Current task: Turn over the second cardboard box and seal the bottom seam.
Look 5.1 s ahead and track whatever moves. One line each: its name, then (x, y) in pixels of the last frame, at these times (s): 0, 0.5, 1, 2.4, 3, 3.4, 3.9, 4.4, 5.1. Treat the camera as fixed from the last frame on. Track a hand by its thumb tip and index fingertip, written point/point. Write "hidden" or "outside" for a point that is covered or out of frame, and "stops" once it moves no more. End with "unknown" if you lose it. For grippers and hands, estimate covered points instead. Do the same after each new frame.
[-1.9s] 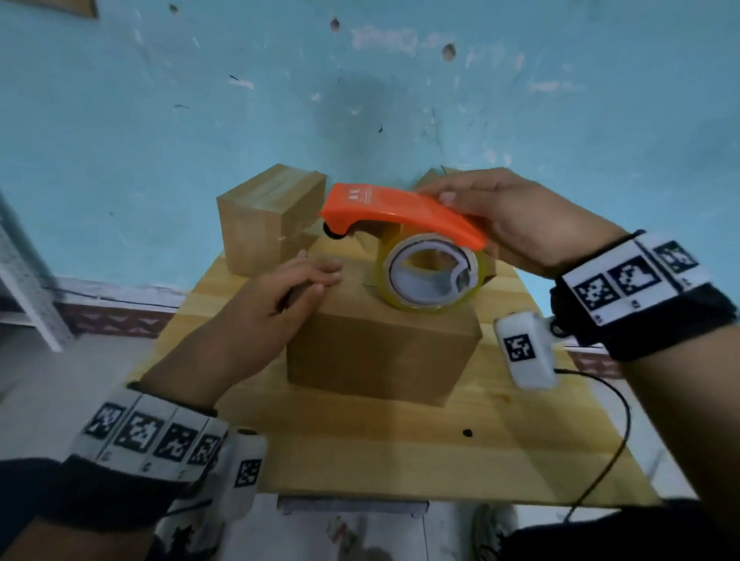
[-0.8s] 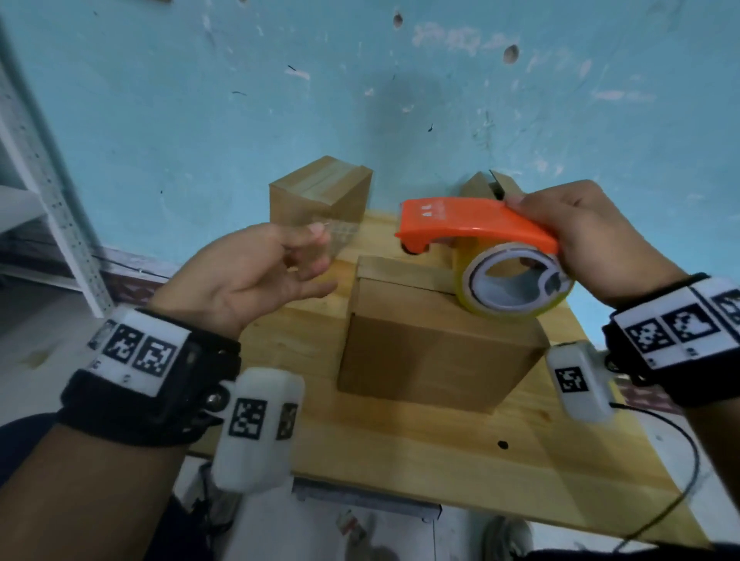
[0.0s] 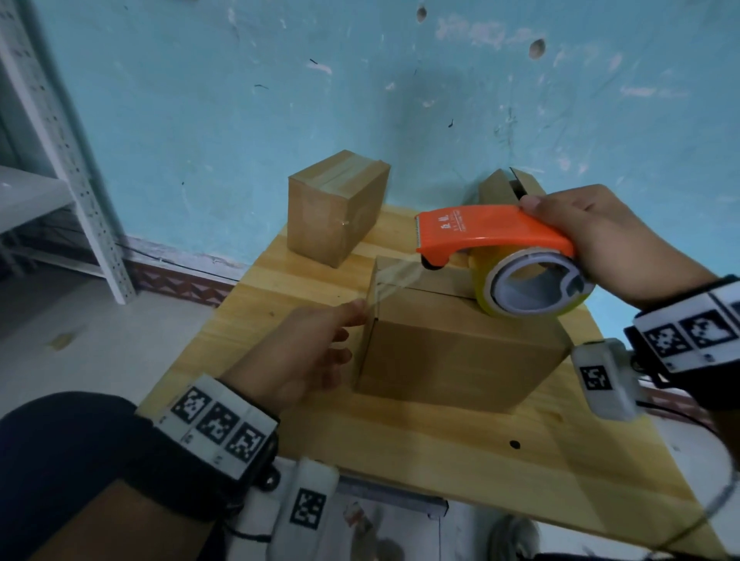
closed cardboard box: (453, 339) (453, 339) (462, 339) (472, 341) (476, 345) (472, 345) stops
orange tape dispenser with tape roll: (511, 253) (512, 253) (524, 256) (656, 374) (660, 388) (626, 347) (611, 322) (614, 349) (587, 364)
left hand: (364, 299)/(368, 322) (366, 318)/(359, 260) (445, 353)/(421, 254) (429, 357)/(443, 286) (431, 360)/(442, 289) (429, 360)/(443, 291) (431, 360)/(445, 289) (425, 356)/(443, 291) (432, 355)/(443, 290)
right hand: (520, 194)/(562, 246) (523, 196)/(557, 247) (523, 200)/(572, 240) (684, 355)/(662, 385) (665, 352)/(673, 401) (599, 322)/(642, 346) (573, 286)/(645, 295) (581, 308)/(612, 335) (544, 330)/(599, 344)

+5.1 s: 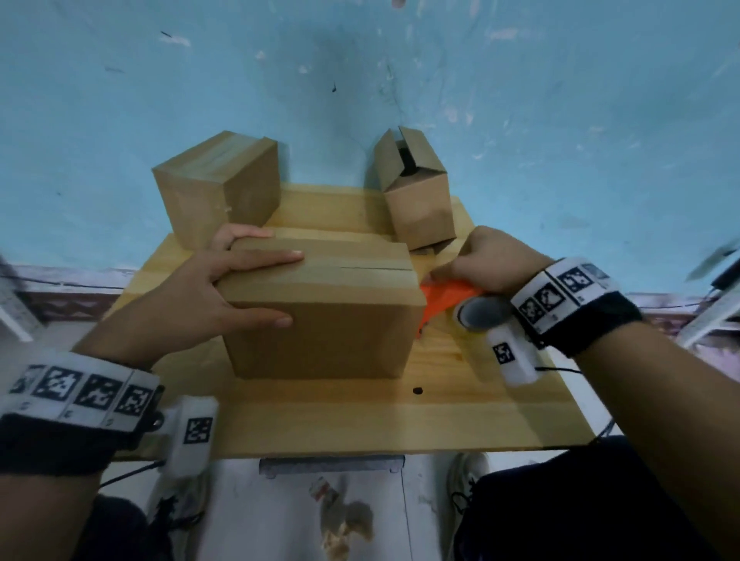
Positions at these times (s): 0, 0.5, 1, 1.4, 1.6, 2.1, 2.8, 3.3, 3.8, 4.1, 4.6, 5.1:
closed cardboard box: (320, 308) (307, 275) (314, 265) (296, 267) (296, 267) (296, 267) (296, 267) (296, 267) (296, 267) (296, 267) (296, 267) (288, 259)
orange tape dispenser with tape roll: (462, 303) (468, 261) (414, 246) (402, 247) (394, 246) (383, 235) (424, 255) (455, 268) (458, 283) (440, 292) (434, 295) (403, 311)
left hand: (288, 327)/(303, 260) (316, 298)/(285, 229) (315, 299)/(308, 230) (303, 225)/(317, 246) (305, 243)/(318, 256) (255, 230)/(278, 237) (228, 244)/(241, 260) (215, 241)/(229, 254) (242, 247)/(247, 260) (261, 270)/(267, 295) (278, 325)/(266, 258) (307, 299)/(330, 240)
right hand: (424, 279)/(469, 283) (468, 218)/(465, 250) (418, 209)/(406, 231) (410, 209)/(415, 237) (404, 212)/(401, 239) (406, 197)/(403, 245) (441, 218)/(438, 258) (467, 236)/(473, 265) (458, 259)/(453, 278) (435, 265)/(431, 291) (436, 276)/(429, 299) (407, 281)/(403, 316)

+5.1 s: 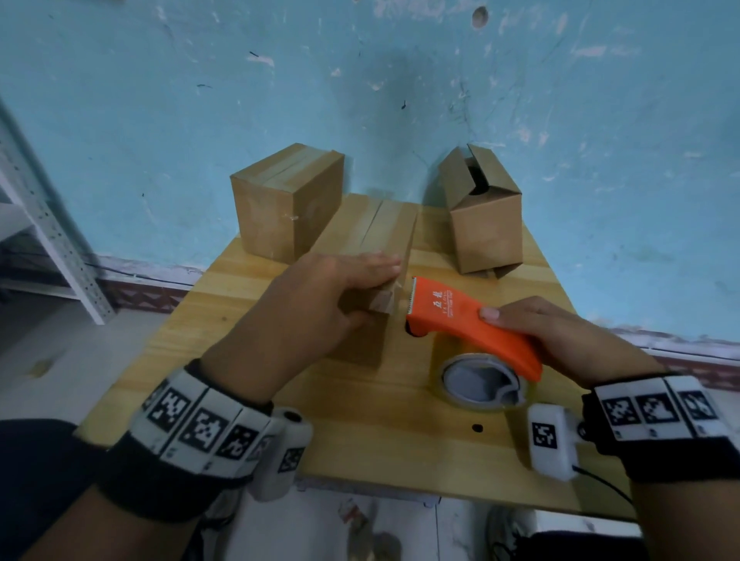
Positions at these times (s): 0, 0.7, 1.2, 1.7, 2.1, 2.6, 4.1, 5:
closed cardboard box: (364, 275) (362, 277) (354, 274) (355, 270) (337, 269) (332, 269) (341, 275) (341, 277)
orange tape dispenser with tape roll: (474, 340) (528, 355) (472, 322) (422, 336) (471, 328) (457, 342) (463, 360) (462, 351)
left hand: (370, 317)/(401, 257) (374, 323)/(400, 255) (370, 312)/(406, 255) (363, 305)/(405, 262) (353, 309)/(388, 253) (362, 291)/(391, 257) (373, 311)/(383, 255) (306, 244)/(323, 203)
right hand: (484, 309)/(471, 345) (525, 321)/(545, 374) (433, 283)/(487, 306) (397, 301)/(418, 301) (454, 285)/(503, 323) (447, 320)/(489, 347) (443, 303)/(411, 311) (461, 375)/(488, 370)

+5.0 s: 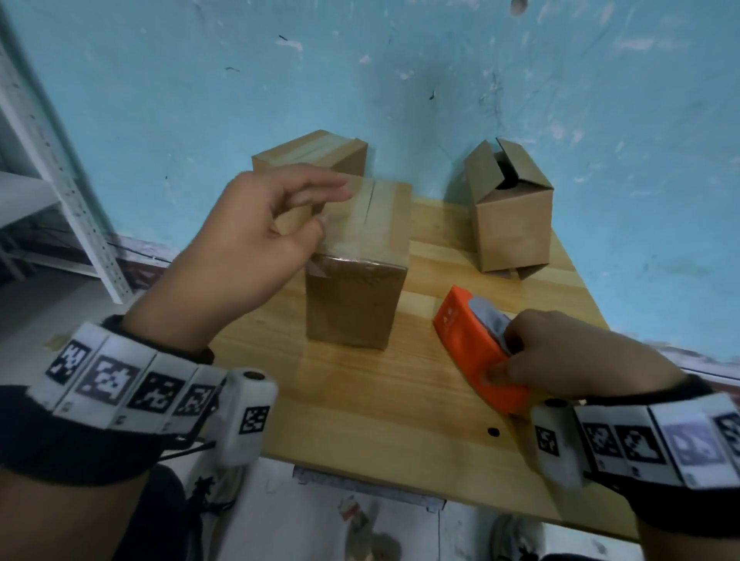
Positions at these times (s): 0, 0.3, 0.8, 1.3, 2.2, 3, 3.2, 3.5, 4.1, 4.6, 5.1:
closed cardboard box: (360, 260) (363, 261) (367, 260) (378, 269) (384, 268) (370, 266) (372, 262) (376, 272) (371, 279) (369, 267) (365, 280)
orange tape dispenser with tape roll: (483, 347) (482, 347) (481, 346) (470, 374) (470, 374) (470, 374) (470, 374) (470, 374) (470, 374) (470, 374) (501, 340)
left hand: (325, 223)/(346, 180) (320, 287)/(354, 240) (335, 285)/(355, 240) (332, 299)/(349, 264) (354, 282)/(345, 290) (392, 286)/(361, 228) (376, 306)/(350, 221) (339, 308)/(349, 229) (312, 304)/(335, 229) (295, 277)/(327, 221) (278, 253)/(317, 223)
right hand: (479, 374)/(510, 371) (477, 371)/(504, 361) (479, 330)/(507, 334) (410, 307)/(385, 244) (417, 299)/(398, 240) (385, 316)/(382, 247) (380, 309)/(372, 262) (435, 308)/(415, 233) (470, 274)/(455, 234) (467, 297)/(465, 265) (514, 365)/(527, 364)

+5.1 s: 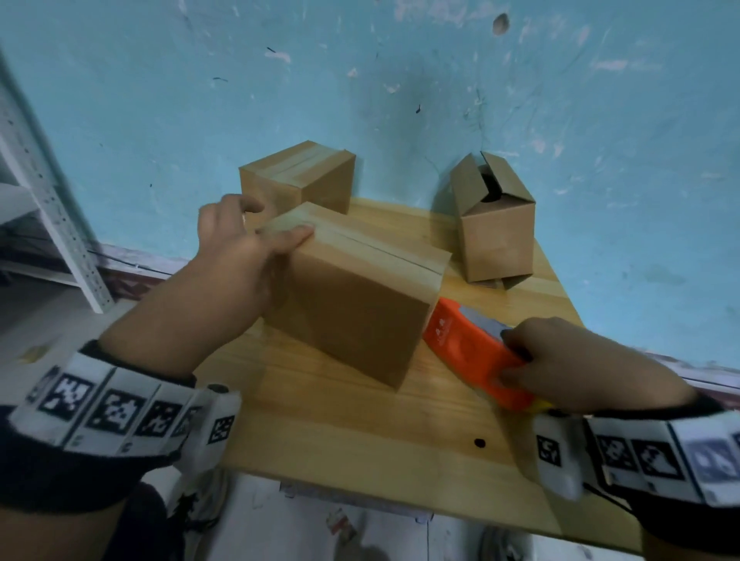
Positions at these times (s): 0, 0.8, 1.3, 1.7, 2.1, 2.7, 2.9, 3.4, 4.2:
closed cardboard box: (353, 293) (379, 318) (384, 293) (388, 290) (397, 289) stops
orange tape dispenser with tape roll: (486, 353) (501, 306) (520, 268) (507, 298) (486, 282) (499, 284) (521, 283) (569, 282) (550, 310)
left hand: (265, 266)/(304, 236) (394, 315)/(366, 250) (355, 312)/(392, 248) (392, 309)/(392, 236) (376, 252)/(402, 261) (350, 252)/(329, 249) (323, 242)/(299, 241) (311, 239)/(304, 245) (343, 287)/(324, 287)
right hand: (499, 376)/(511, 375) (513, 255)/(532, 313) (555, 228)/(530, 265) (543, 269)/(534, 296) (530, 264)/(535, 299) (548, 247)/(542, 305) (574, 248)/(544, 292) (582, 251)/(592, 304) (558, 283)/(534, 301)

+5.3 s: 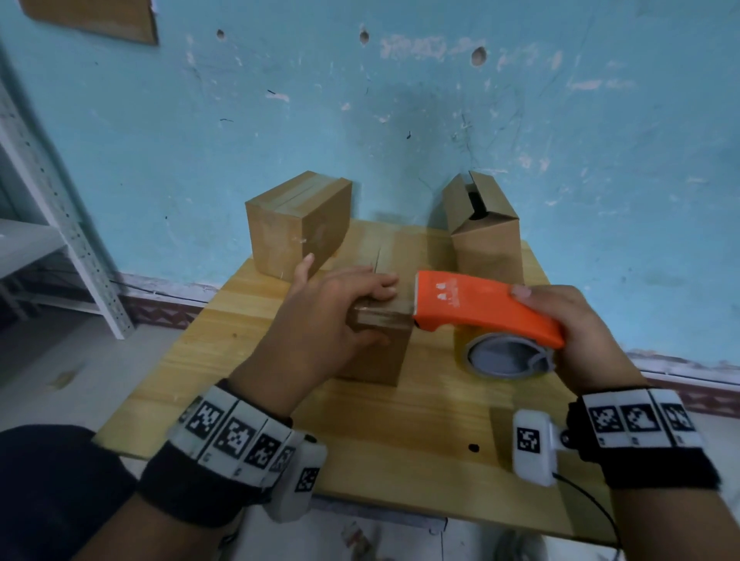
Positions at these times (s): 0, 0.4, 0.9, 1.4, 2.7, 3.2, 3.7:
orange tape dispenser with tape roll: (494, 319) (501, 317) (518, 335) (490, 361) (455, 363) (464, 343) (464, 365)
left hand: (389, 342)/(398, 282) (382, 344)/(390, 291) (384, 343)/(393, 289) (383, 346)/(395, 284) (385, 345)/(394, 297) (399, 340)/(398, 289) (400, 332)/(393, 294)
right hand: (515, 296)/(500, 314) (523, 290)/(512, 316) (532, 313)/(525, 338) (469, 327)/(494, 365) (432, 336)/(470, 345) (465, 328)/(499, 352) (466, 286)/(456, 294)

